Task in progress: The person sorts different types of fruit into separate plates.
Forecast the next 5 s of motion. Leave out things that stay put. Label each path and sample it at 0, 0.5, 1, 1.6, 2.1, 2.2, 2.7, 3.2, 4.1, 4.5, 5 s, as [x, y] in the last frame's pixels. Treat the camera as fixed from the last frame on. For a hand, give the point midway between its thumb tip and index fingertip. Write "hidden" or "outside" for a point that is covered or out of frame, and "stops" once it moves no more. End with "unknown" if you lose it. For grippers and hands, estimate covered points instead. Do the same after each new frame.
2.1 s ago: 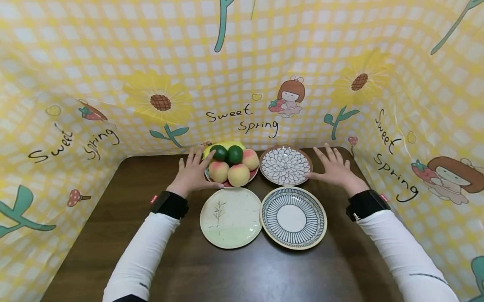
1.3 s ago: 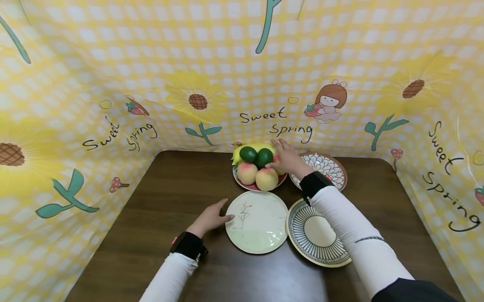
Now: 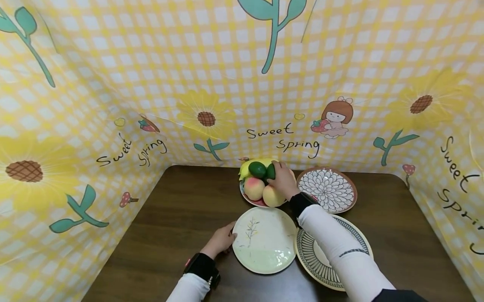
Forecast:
green lime: [271, 171] [273, 173] [271, 187] [253, 220] [253, 228] [253, 228] [253, 228] [253, 214] stops
right hand: [263, 170] [264, 171] [260, 184] [242, 220] [244, 228] [243, 228] [242, 228] [238, 207] [245, 169] stops

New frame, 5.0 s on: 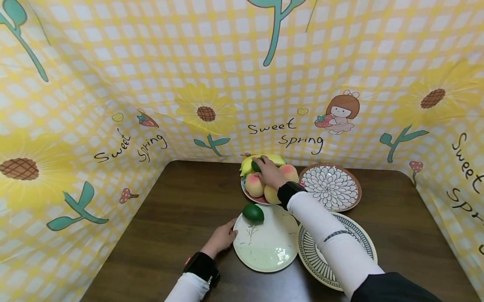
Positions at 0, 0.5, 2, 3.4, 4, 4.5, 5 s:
green lime: [256, 166] [257, 162] [272, 211] [278, 222] stops
right hand: [246, 165] [248, 162] [260, 214] [257, 171] stops

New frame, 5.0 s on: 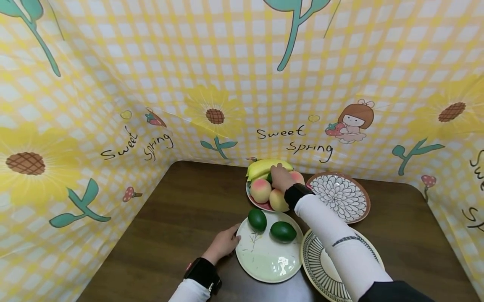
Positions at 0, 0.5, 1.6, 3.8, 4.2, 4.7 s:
green lime: [270, 178] [270, 173] [261, 243] [270, 263] stops
right hand: [266, 177] [261, 173] [253, 243] [366, 253] stops

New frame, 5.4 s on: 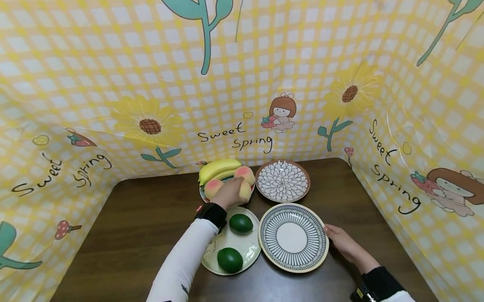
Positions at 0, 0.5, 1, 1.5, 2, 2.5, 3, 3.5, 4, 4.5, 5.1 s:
peach: [243, 190] [296, 205] [307, 221] [308, 221] [303, 220] stops
peach: [213, 188] [213, 188] [213, 188] [213, 188] [213, 188] [218, 191] [220, 189] [227, 188] [267, 202] [278, 222] [279, 222]
left hand: [239, 188] [288, 204] [300, 219] [305, 221] [260, 187] [220, 186] [218, 189] [226, 187] [265, 203] [274, 221] [274, 207]

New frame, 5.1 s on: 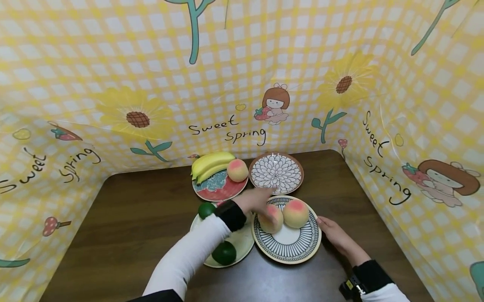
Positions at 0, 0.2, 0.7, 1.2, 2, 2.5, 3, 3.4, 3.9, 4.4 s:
peach: [237, 170] [237, 170] [238, 174] [234, 179] [245, 169] [288, 211] [294, 241] [292, 242] stops
left hand: [268, 201] [254, 173] [237, 174] [231, 177] [244, 167] [285, 208] [292, 243] [295, 241] unknown
right hand: [306, 218] [306, 218] [306, 218] [306, 218] [306, 217] [306, 217] [306, 218] [305, 217] [306, 210] [298, 178]

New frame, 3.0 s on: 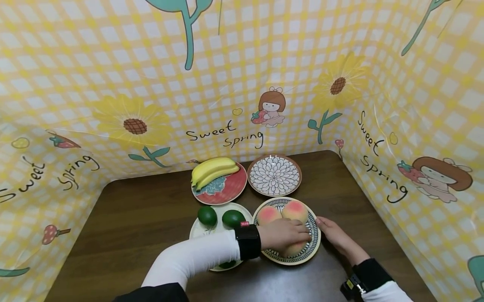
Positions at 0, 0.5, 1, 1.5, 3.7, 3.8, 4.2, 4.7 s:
yellow banana: [212, 165] [212, 165] [212, 165] [212, 164] [289, 172] [287, 172] [286, 174] [284, 176]
right hand: [306, 218] [305, 218] [305, 211] [296, 179] [285, 178] stops

